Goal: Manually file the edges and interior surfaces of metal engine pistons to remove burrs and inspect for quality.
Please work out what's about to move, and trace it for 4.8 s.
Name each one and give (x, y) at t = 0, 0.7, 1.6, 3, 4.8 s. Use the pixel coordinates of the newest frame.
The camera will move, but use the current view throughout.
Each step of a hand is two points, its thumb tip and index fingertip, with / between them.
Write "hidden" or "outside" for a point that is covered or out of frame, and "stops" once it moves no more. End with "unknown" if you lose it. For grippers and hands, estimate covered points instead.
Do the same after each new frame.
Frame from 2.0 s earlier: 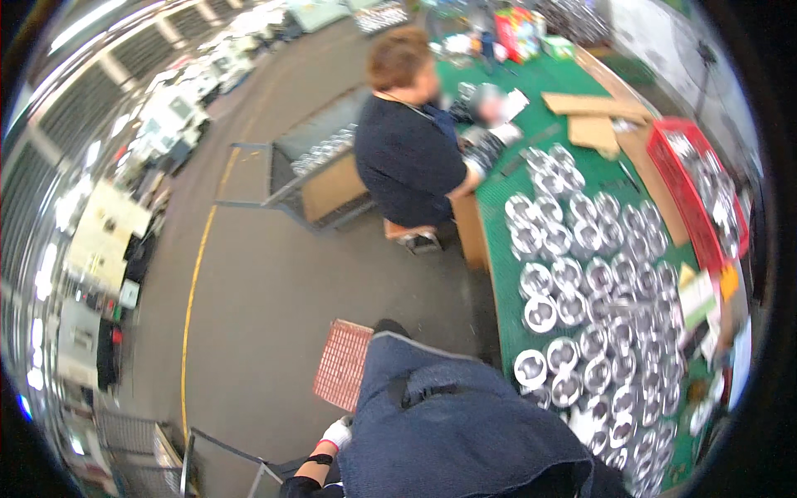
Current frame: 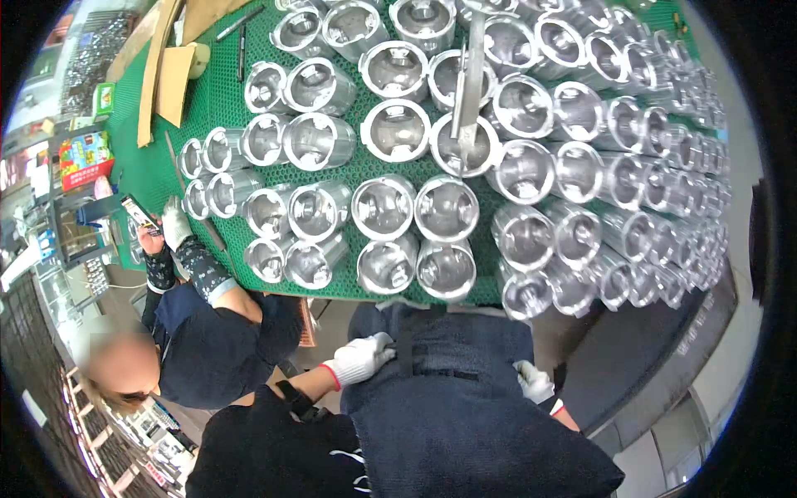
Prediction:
left hand: (394, 353)/(389, 339) (394, 331)/(389, 327) (344, 494)/(335, 481) (336, 260)/(333, 251) (329, 309)/(336, 311)
right hand: (519, 375)/(515, 366) (481, 349)/(474, 344) (492, 327)/(484, 326) (516, 333)/(516, 318) (524, 369)/(529, 360)

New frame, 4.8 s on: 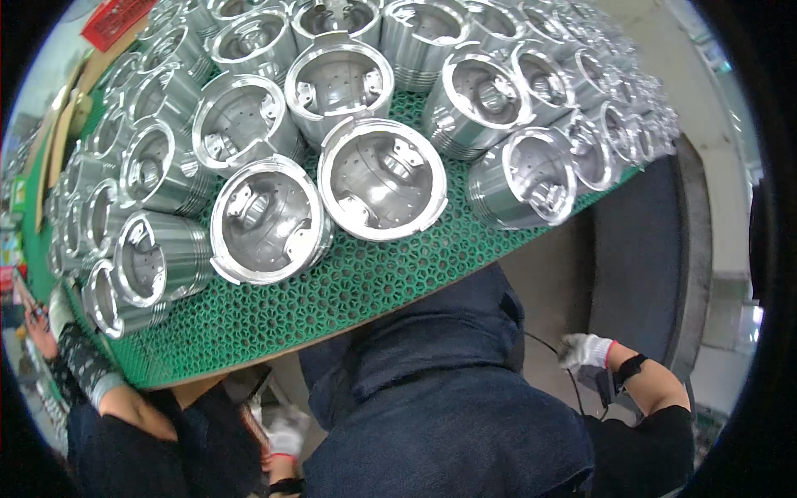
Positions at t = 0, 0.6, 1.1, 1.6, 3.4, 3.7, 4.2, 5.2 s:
aluminium engine piston: (268, 222) (268, 222) (268, 222) (299, 319) (314, 258) (312, 253) (270, 251) (259, 280)
left hand: (282, 411)/(292, 412) (386, 491)/(386, 491) (303, 304)/(276, 239) (261, 344)/(265, 315) (340, 317)/(300, 266) (337, 307)/(299, 256) (331, 304)/(299, 271) (405, 291)/(401, 236)
right hand: (561, 370)/(559, 359) (531, 313)/(523, 298) (507, 288)/(500, 279) (524, 368)/(511, 353) outside outside outside (478, 249)/(452, 253)

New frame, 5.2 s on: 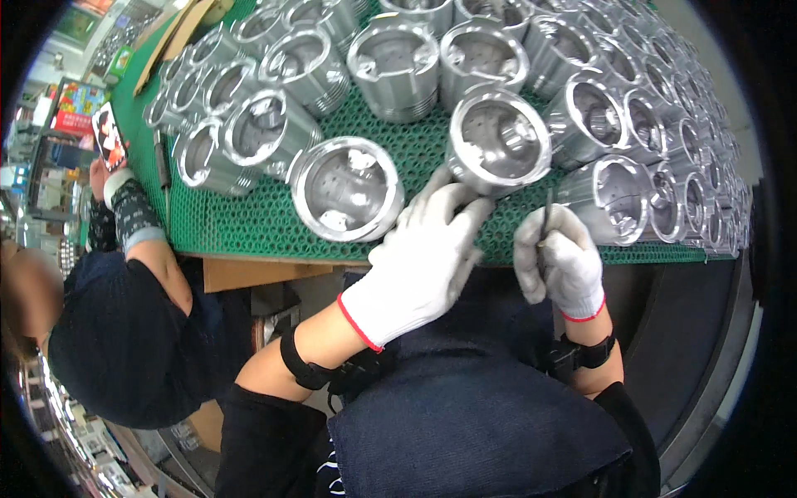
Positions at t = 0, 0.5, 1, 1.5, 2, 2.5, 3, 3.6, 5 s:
aluminium engine piston: (347, 189) (355, 185) (360, 187) (346, 183) (371, 187) (348, 201) (333, 204) (361, 198) (362, 212)
small metal deburring scraper: (545, 227) (530, 224) (535, 224) (528, 219) (532, 225) (363, 377) (391, 291) (418, 201) (433, 232)
left hand: (469, 253)/(486, 200) (285, 211)/(338, 156) (312, 192)/(336, 172) (304, 204)/(303, 189) (342, 231)/(341, 216) (328, 255)/(326, 234) (314, 256)/(307, 229) (343, 190)/(342, 172) (377, 286)/(371, 259)
right hand: (547, 237)/(523, 234) (533, 237)/(504, 225) (539, 242)/(508, 227) (531, 237)/(504, 224) (537, 226)/(517, 216) (426, 367)/(359, 351) outside (477, 218)/(435, 191) (473, 246)/(448, 219)

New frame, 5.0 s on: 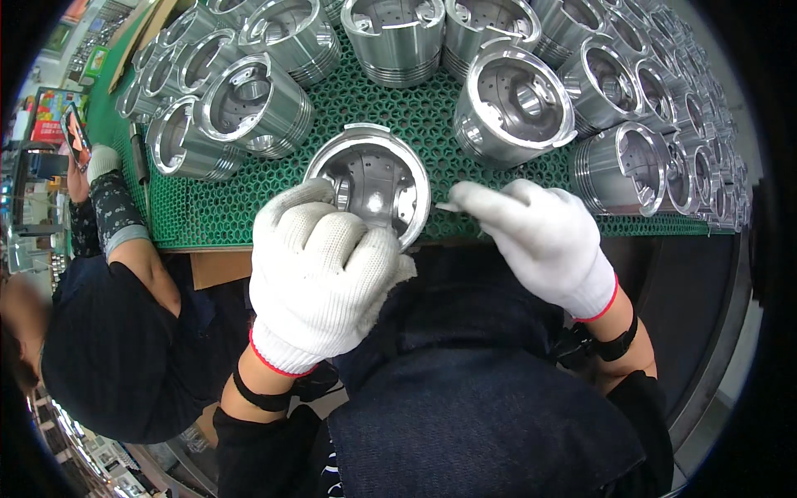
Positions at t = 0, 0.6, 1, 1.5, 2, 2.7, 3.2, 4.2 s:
aluminium engine piston: (369, 187) (391, 199) (372, 202) (377, 192) (376, 202) (315, 229) (163, 160) (126, 145)
small metal deburring scraper: (448, 207) (490, 209) (503, 214) (425, 261) (527, 196) (548, 191) (542, 184) (549, 185)
left hand: (390, 271)/(384, 242) (344, 267)/(360, 225) (361, 273)/(327, 187) (384, 266)/(356, 218) (390, 389)/(328, 240) (319, 310)/(315, 270) (176, 180)/(158, 171) (154, 102)/(153, 88)
right hand: (493, 222)/(465, 192) (508, 226)/(475, 204) (515, 235)/(481, 210) (452, 283)/(422, 267) (535, 202)/(502, 193) (552, 202)/(524, 191) (545, 192)/(521, 181) (551, 197)/(530, 186)

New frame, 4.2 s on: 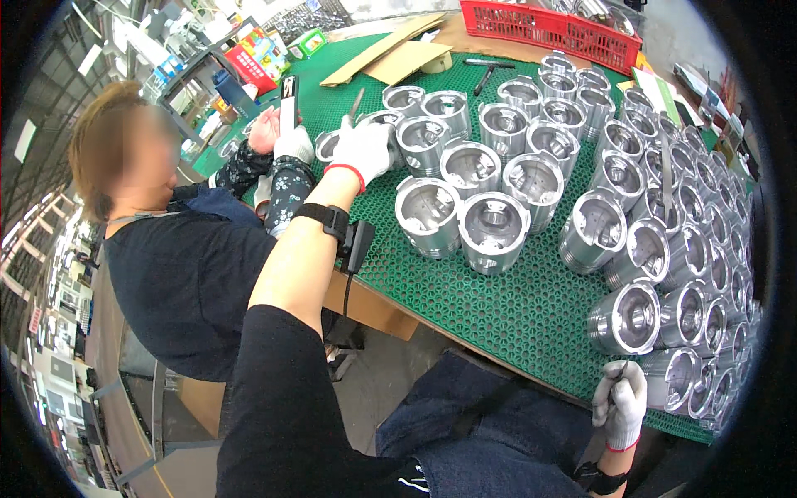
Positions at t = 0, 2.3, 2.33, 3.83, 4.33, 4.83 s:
aluminium engine piston: (382, 134) (554, 346) (556, 341) (561, 324) (547, 323) (549, 325)
small metal deburring scraper: (619, 373) (581, 377) (580, 378) (604, 376) (612, 379) (611, 381)
left hand: (385, 143)/(388, 129) (515, 374)/(525, 358) (517, 370)/(525, 353) (513, 320)/(529, 316) (509, 300)/(530, 299) (524, 311)/(548, 309)
right hand: (616, 382)/(607, 370) (588, 388)/(576, 373) (587, 388)/(575, 373) (603, 383)/(592, 364) (607, 387)/(596, 367) (610, 385)/(598, 368)

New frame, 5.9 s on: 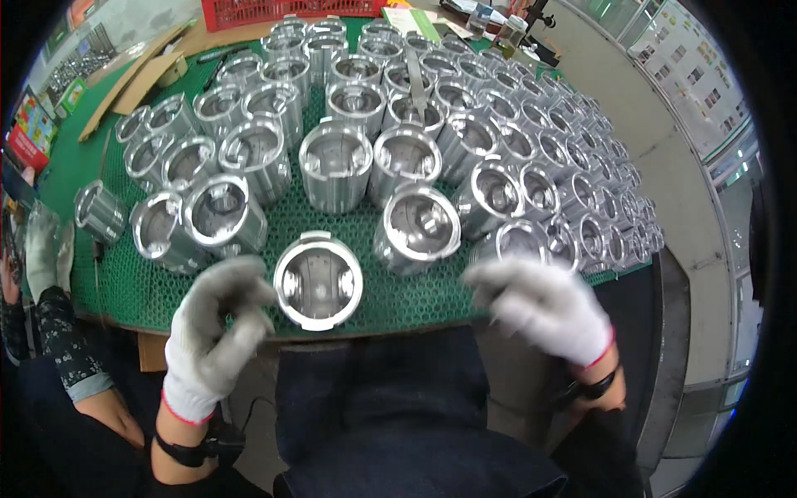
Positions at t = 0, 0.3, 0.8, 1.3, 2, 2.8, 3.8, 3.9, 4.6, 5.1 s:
aluminium engine piston: (318, 283) (318, 283) (318, 283) (318, 283) (324, 288) (321, 287) (325, 300) (324, 299) (348, 282) (347, 289)
long flat metal file: (416, 81) (416, 81) (504, 89) (608, 117) (376, 284) (392, 214) (416, 228) (415, 226) (419, 258) (385, 339)
small metal deburring scraper: (473, 160) (482, 94) hidden hidden hidden hidden (504, 303) (502, 303) (517, 320) (502, 347)
left hand: (261, 321)/(264, 268) (278, 327)/(287, 269) (261, 339)/(257, 295) (272, 297)/(308, 261) (350, 329)/(282, 244) (346, 331)/(284, 243) (304, 352)/(309, 298) (305, 356)/(306, 296) (349, 337)/(332, 294) (354, 334)/(333, 310)
right hand: (495, 301)/(472, 268) (476, 121)/(478, 92) (421, 105)/(420, 76) (599, 120)/(585, 88) (474, 356)/(440, 321) (414, 254)/(404, 195) (457, 318)/(446, 269) (457, 315)/(446, 267) (487, 358)/(464, 283) (483, 361)/(429, 360)

